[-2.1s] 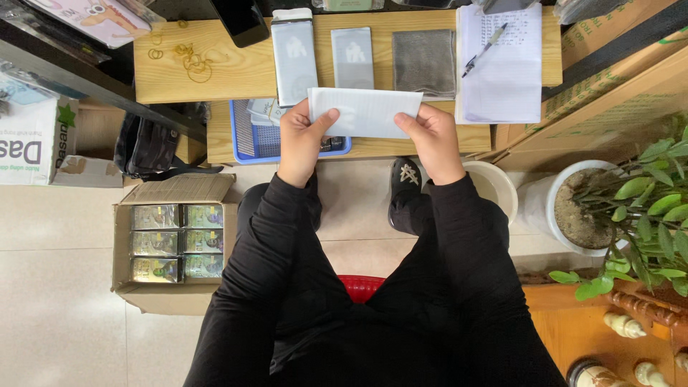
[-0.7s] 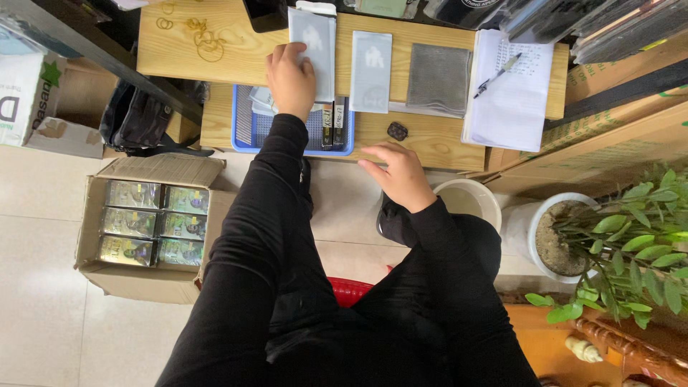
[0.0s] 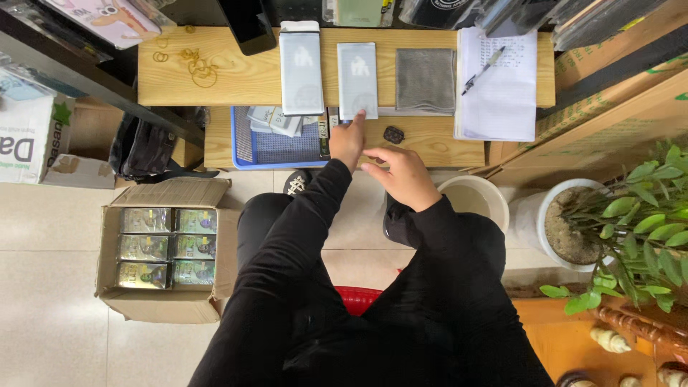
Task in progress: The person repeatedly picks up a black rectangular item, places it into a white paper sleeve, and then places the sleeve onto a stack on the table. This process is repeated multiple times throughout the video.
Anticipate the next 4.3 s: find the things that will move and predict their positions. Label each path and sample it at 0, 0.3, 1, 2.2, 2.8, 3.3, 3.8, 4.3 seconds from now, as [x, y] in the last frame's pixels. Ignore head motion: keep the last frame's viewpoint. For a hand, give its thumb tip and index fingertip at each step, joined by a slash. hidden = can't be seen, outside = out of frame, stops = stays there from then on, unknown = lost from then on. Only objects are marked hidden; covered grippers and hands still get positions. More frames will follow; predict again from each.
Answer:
white paper sleeve: [358, 81] [358, 84] [345, 137] [385, 185] [396, 202] [354, 202] [331, 172] [308, 162]
black screen protector: hidden hidden hidden [404, 137] [453, 141] [379, 170] [354, 153] [329, 133]
left hand: [367, 117]/[366, 139] [358, 120]/[359, 130] [309, 106]/[365, 100] [388, 154]/[417, 172] [401, 172]/[427, 193] [361, 135]/[406, 160] [331, 112]/[377, 125] [297, 104]/[352, 106]
right hand: [365, 170]/[363, 158] [373, 168]/[373, 156] [353, 173]/[349, 179] [417, 140]/[419, 143] [490, 113]/[487, 120] [409, 133]/[403, 127] [363, 187]/[346, 144] [329, 235]/[308, 198]

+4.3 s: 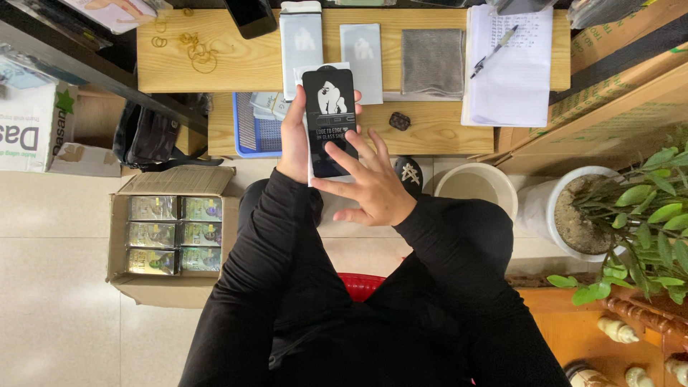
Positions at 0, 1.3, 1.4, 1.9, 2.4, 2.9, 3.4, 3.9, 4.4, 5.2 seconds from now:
white paper sleeve: [310, 151] [312, 149] [317, 150] [340, 191] [342, 190] [350, 171] [316, 140] [309, 140] [320, 156] [328, 150]
black screen protector: [331, 120] [337, 127] [343, 133] [367, 160] [375, 164] [372, 164] [323, 126] [328, 121] [331, 119] [340, 126]
left hand: [298, 90]/[355, 92] [308, 97]/[358, 98] [310, 96]/[368, 102] [355, 108]/[394, 122] [361, 128]/[401, 143] [360, 129]/[389, 140] [300, 95]/[342, 105] [287, 92]/[308, 67] [287, 90]/[313, 68] [323, 94]/[338, 77]
right hand: [331, 225]/[310, 188] [334, 226]/[311, 188] [337, 221]/[315, 183] [369, 186]/[350, 141] [411, 159]/[406, 104] [395, 177]/[393, 115] [359, 240]/[336, 188] [351, 225]/[329, 180] [371, 208]/[349, 167] [363, 221]/[339, 183]

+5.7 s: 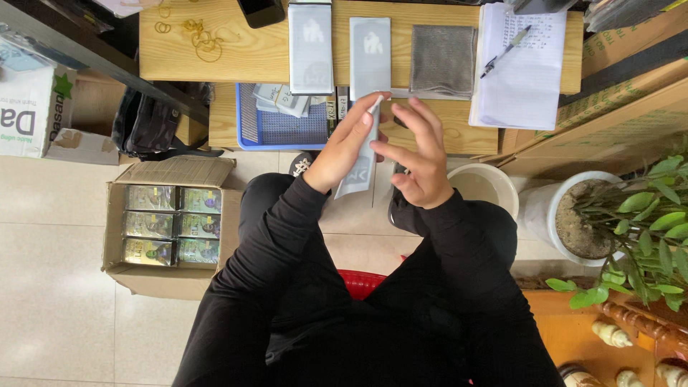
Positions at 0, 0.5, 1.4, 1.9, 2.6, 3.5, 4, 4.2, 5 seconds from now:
white paper sleeve: [360, 159] [364, 161] [344, 123] [350, 129] [354, 131] [356, 134] [358, 136] [365, 137] [367, 145]
black screen protector: [376, 145] [381, 151] [434, 147] [423, 137] [407, 129] [447, 132] [442, 125] [440, 125] [458, 115]
left hand: [366, 115]/[384, 96] [397, 135]/[384, 93] [343, 114]/[353, 91] [350, 116]/[359, 96] [357, 118]/[356, 89] [360, 112]/[360, 94] [361, 112]/[365, 95] [365, 117]/[375, 111] [380, 126]/[384, 125]
right hand: [395, 188]/[371, 146] [397, 143]/[405, 98] [464, 162]/[423, 129] [456, 148]/[413, 115] [414, 141]/[413, 105] [480, 127]/[428, 130] [479, 121]/[435, 109] [478, 121]/[431, 108] [464, 126]/[521, 87]

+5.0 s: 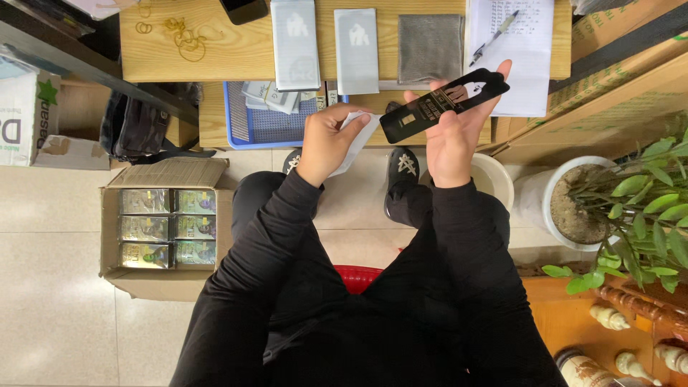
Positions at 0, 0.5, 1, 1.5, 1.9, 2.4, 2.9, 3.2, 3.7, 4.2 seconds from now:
white paper sleeve: [355, 140] [356, 127] [363, 132] [362, 142] [360, 152] [371, 150] [354, 113] [376, 111] [379, 110] [373, 101]
black screen protector: [444, 105] [433, 103] [422, 107] [382, 109] hidden hidden hidden hidden hidden hidden
left hand: [366, 120]/[371, 118] [372, 126]/[377, 120] [377, 134]/[381, 124] [373, 131]/[374, 129] [372, 123]/[372, 127] [380, 144]/[375, 129] [340, 107]/[330, 95] [368, 122]/[341, 102] [371, 123]/[342, 114] [343, 99]/[342, 92]
right hand: [449, 116]/[506, 73] [444, 99]/[485, 78] [410, 109]/[480, 79] [387, 122]/[394, 90] [374, 138]/[376, 113] [383, 133]/[381, 121] [378, 137]/[389, 142] [389, 117]/[425, 85] [379, 119]/[444, 75] [402, 110]/[410, 107]

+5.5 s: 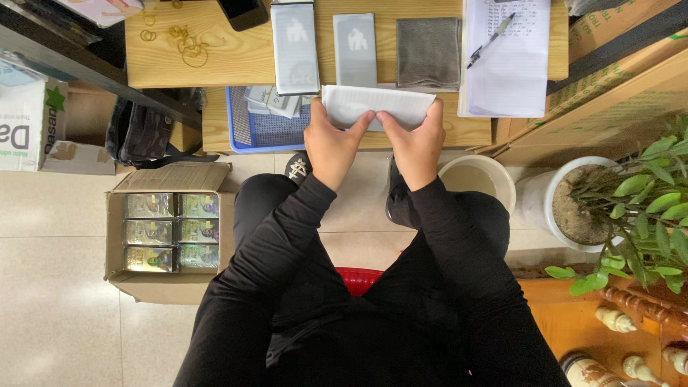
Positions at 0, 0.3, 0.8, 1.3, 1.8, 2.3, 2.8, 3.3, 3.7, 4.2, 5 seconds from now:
white paper sleeve: [377, 106] [377, 105] [368, 99] [361, 86] [296, 48] [298, 48] [297, 41] [296, 48] stops
white paper sleeve: [355, 53] [355, 53] [355, 53] [355, 53] [355, 53] [355, 53] [355, 53] [361, 55] [364, 77] [356, 107] [348, 116]
left hand: [372, 120]/[333, 122] [372, 121]/[333, 124] [329, 98]/[329, 99] [332, 97]/[327, 89] [290, 66]/[292, 61] [285, 68]/[282, 61] [319, 66]/[287, 47] [356, 92]/[356, 114] [356, 113]/[361, 120] [323, 98]/[357, 92] [323, 98]/[383, 112]
right hand: [382, 119]/[416, 114] [381, 118]/[416, 117] [401, 110]/[405, 111] [394, 113]/[391, 101] [355, 148]/[354, 131] [355, 152]/[353, 139] [355, 158]/[354, 143] [384, 129]/[387, 117] [388, 126]/[392, 116] [359, 145]/[357, 160] [357, 160]/[351, 160]

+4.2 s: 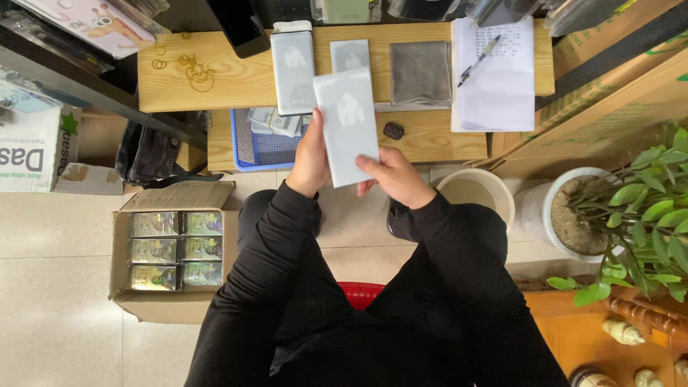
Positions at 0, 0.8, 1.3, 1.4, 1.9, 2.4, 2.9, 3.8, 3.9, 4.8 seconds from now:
white paper sleeve: [348, 127] [342, 136] [377, 174] [379, 177] [391, 190] [398, 193] [391, 199] [350, 200] [343, 195] [304, 167]
black screen protector: hidden [349, 82] [404, 128] [405, 130] [429, 134] [417, 140] [469, 124] [376, 168] [369, 162] [325, 131]
left hand: [321, 119]/[353, 113] [320, 120]/[377, 131] [381, 154]/[405, 156] [384, 153]/[407, 158] [392, 154]/[424, 182] [396, 153]/[424, 174] [391, 173]/[424, 187] [358, 131]/[400, 151] [351, 129]/[390, 141] [291, 105]/[343, 100]
right hand: [356, 162]/[355, 176] [354, 176]/[349, 176] [421, 126]/[419, 129] [417, 129]/[417, 135] [460, 111]/[446, 114] [451, 116]/[411, 113] [541, 98]/[506, 85] [420, 129]/[397, 99] [399, 147]/[392, 103] [331, 225]/[310, 191]

